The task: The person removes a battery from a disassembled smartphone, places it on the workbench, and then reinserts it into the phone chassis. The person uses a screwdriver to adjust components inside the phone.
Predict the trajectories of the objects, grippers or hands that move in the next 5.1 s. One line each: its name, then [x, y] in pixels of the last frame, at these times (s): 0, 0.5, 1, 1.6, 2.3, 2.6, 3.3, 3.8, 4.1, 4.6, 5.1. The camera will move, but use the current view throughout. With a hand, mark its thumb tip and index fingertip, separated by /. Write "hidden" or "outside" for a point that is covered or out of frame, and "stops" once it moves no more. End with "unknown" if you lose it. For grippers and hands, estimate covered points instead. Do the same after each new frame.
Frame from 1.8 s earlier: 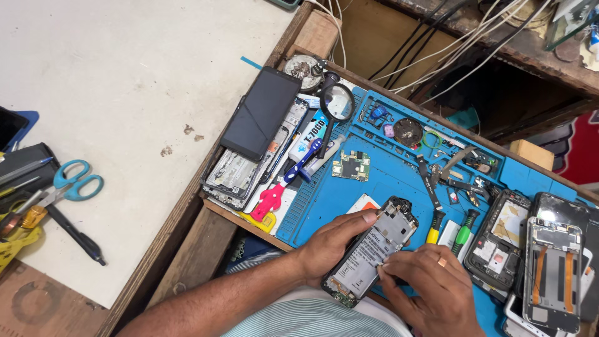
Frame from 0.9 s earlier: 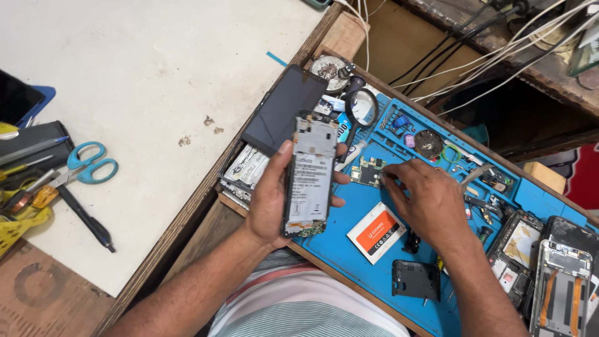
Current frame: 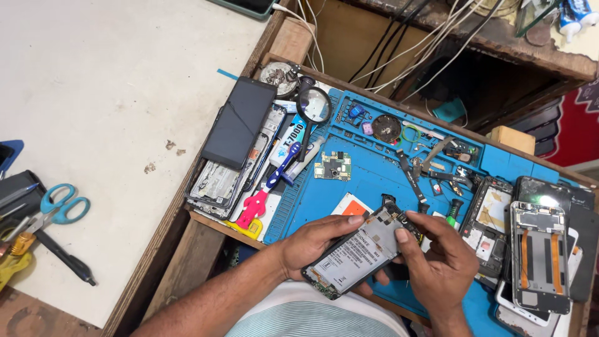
opened Gionee smartphone chassis with white label: [361, 253] [363, 258] [363, 258] [373, 269] [338, 204] [337, 197] [342, 206] [343, 209] [346, 213] [341, 208] [337, 206]
left hand: [353, 214]/[388, 240] [362, 223]/[388, 247] [364, 224]/[390, 247] [382, 246]/[410, 240] [310, 171]/[362, 171] [309, 166]/[357, 169] [317, 176]/[360, 177] [320, 183]/[357, 183] [324, 184]/[364, 189] [317, 179]/[355, 178] [312, 178]/[352, 179]
right hand: [402, 233]/[411, 214] [405, 230]/[413, 220] [406, 228]/[415, 217] [413, 235]/[419, 230] [374, 251]/[384, 236] [347, 261]/[355, 243] [339, 268]/[345, 248] [335, 273]/[341, 255] [344, 266]/[347, 256] [360, 250]/[356, 240] [345, 265]/[349, 246]

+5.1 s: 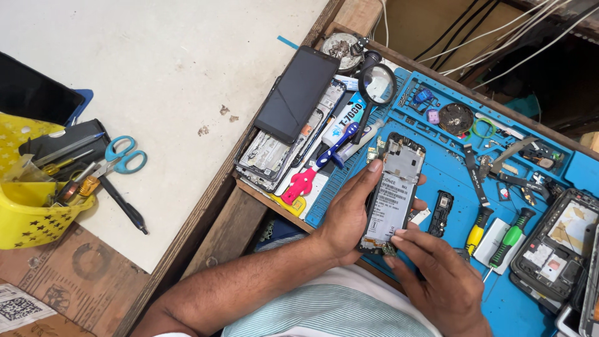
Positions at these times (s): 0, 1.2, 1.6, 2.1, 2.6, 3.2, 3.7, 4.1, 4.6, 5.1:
opened Gionee smartphone chassis with white label: [391, 196] [398, 201] [406, 211] [408, 212] [412, 196] [395, 201] [403, 212] [409, 224] [410, 229] [412, 232]
left hand: [369, 162]/[411, 169] [379, 165]/[422, 173] [394, 181]/[429, 182] [433, 237]/[410, 156] [423, 229]/[405, 162] [378, 161]/[426, 172] [393, 175]/[435, 190] [402, 190]/[439, 203] [397, 186]/[437, 218] [400, 194]/[433, 228]
right hand: [389, 258]/[398, 239] [393, 269]/[394, 259] [389, 260]/[398, 248] [395, 274]/[401, 249] [403, 265]/[409, 245] [400, 257]/[403, 241] [398, 256]/[406, 243] [425, 248]/[437, 239] [441, 238]/[456, 227] [422, 243]/[433, 233]

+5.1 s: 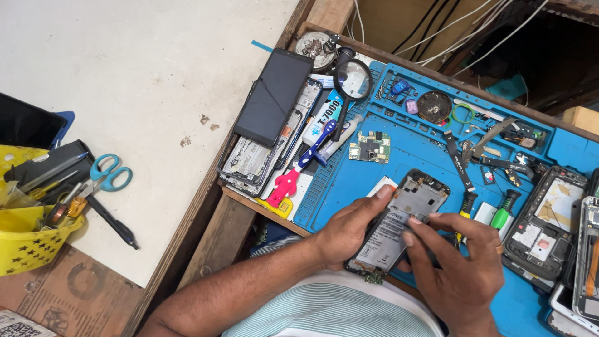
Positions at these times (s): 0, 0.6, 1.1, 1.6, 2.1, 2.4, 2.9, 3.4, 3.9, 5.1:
opened Gionee smartphone chassis with white label: [397, 225] [384, 206] [382, 203] [388, 204] [388, 206] [390, 205] [388, 204] [391, 208] [384, 207] [386, 210]
left hand: [382, 187]/[420, 218] [360, 164]/[410, 173] [360, 164]/[407, 177] [368, 170]/[409, 178] [371, 172]/[410, 180] [370, 173]/[411, 181] [365, 178]/[407, 185] [370, 178]/[410, 187] [356, 174]/[406, 183] [363, 172]/[415, 187]
right hand: [408, 234]/[416, 223] [376, 294]/[387, 249] [390, 245]/[394, 239] [374, 256]/[377, 240] [381, 252]/[384, 245] [387, 242]/[395, 239] [388, 255]/[403, 218] [390, 245]/[395, 237] [423, 234]/[429, 236] [436, 232]/[434, 237]

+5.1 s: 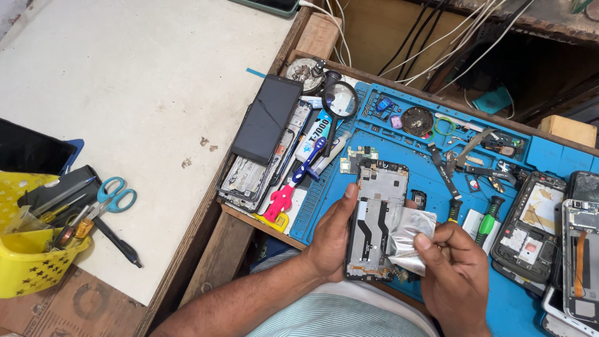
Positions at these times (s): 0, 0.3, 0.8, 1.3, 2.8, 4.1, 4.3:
opened Gionee smartphone chassis with white label: [376, 220] [377, 221] [372, 214] [375, 220] [369, 209] [373, 218] [382, 230]
left hand: [350, 184]/[401, 196] [351, 181]/[403, 189] [351, 199]/[392, 184] [344, 183]/[403, 195] [350, 176]/[382, 183] [351, 178]/[392, 190] [362, 188]/[399, 208]
right hand: [426, 239]/[425, 244] [437, 236]/[433, 238] [415, 242]/[423, 219] [416, 259]/[425, 262] [396, 250]/[388, 244] [390, 263]/[395, 244] [388, 259]/[403, 245]

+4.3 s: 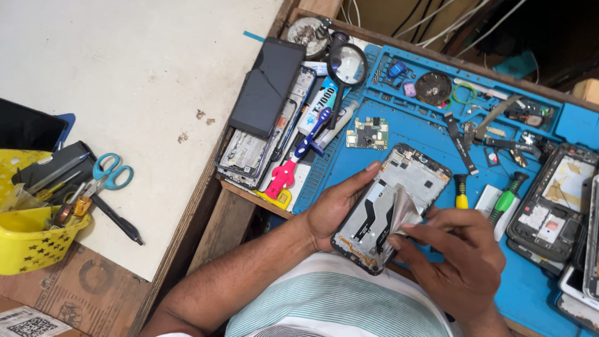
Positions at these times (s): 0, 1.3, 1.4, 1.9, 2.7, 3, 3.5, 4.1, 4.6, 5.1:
opened Gionee smartphone chassis with white label: [391, 208] [370, 180] [370, 179] [371, 183] [367, 175] [377, 187] [398, 210] [411, 208] [404, 214] [401, 211]
left hand: [370, 163]/[410, 184] [337, 139]/[397, 147] [336, 140]/[397, 148] [343, 142]/[398, 153] [334, 138]/[394, 143] [348, 147]/[409, 155] [381, 189]/[417, 194] [394, 224]/[420, 198] [387, 208]/[422, 191] [379, 180]/[416, 193]
right hand: [396, 238]/[414, 224] [388, 242]/[392, 227] [391, 237]/[393, 225] [398, 233]/[400, 228] [384, 240]/[383, 227] [424, 224]/[427, 215] [426, 209]/[440, 203] [427, 211]/[442, 201] [435, 212]/[436, 209] [439, 213]/[436, 212]

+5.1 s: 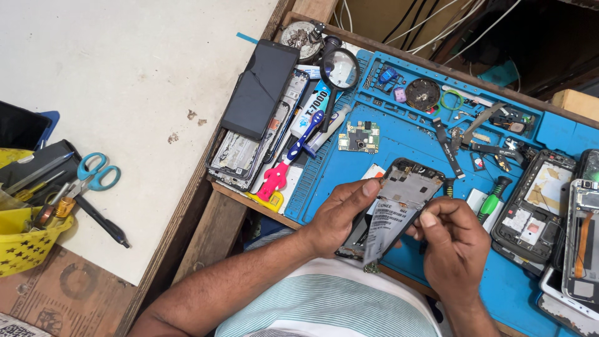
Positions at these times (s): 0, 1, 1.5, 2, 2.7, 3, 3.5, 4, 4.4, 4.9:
opened Gionee smartphone chassis with white label: [391, 213] [386, 216] [387, 215] [394, 204] [414, 196] [410, 200] [405, 191] [396, 182] [395, 183] [385, 199]
left hand: [371, 182]/[406, 196] [368, 169]/[402, 185] [368, 170]/[396, 181] [377, 190]/[383, 175] [402, 255]/[437, 207] [396, 267]/[417, 216] [411, 236]/[410, 222] [399, 215]/[393, 204] [389, 203]/[383, 197] [374, 186]/[374, 173]
right hand: [428, 215]/[425, 215] [422, 226]/[426, 213] [421, 225]/[421, 213] [409, 220]/[409, 206] [437, 211]/[428, 198] [439, 209]/[429, 198] [447, 215]/[417, 200] [410, 245]/[393, 216] [395, 242]/[376, 228] [397, 256]/[373, 240]

